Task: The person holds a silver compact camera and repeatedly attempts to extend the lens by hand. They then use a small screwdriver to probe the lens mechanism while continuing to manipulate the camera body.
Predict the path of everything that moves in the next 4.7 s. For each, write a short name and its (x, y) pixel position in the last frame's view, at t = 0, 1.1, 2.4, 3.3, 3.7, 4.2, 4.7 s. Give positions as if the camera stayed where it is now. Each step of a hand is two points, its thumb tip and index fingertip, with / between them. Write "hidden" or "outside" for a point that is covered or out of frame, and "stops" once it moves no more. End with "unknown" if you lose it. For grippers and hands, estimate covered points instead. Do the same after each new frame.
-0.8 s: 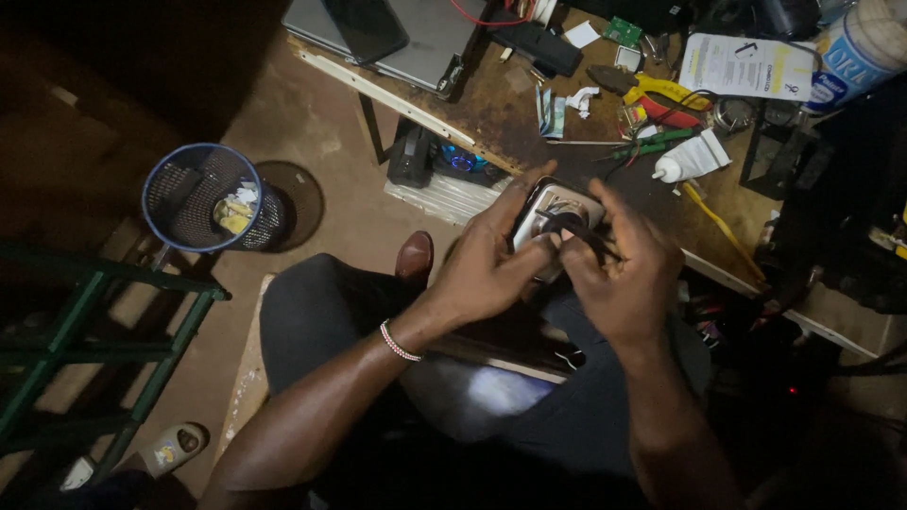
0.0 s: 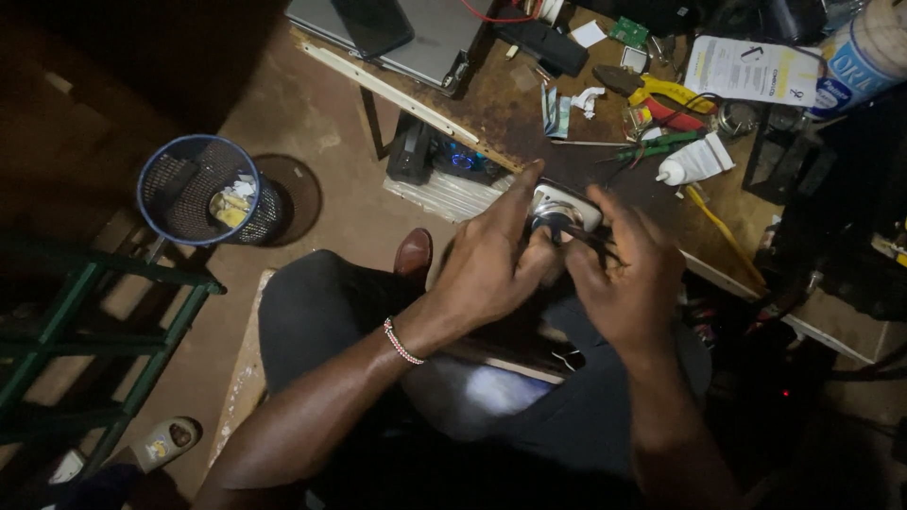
left hand: (545, 231)/(544, 155) (548, 237)/(545, 169) (549, 239)/(546, 175) (546, 239)/(542, 181) (548, 238)/(543, 177) (550, 241)/(544, 182) (548, 241)/(547, 184)

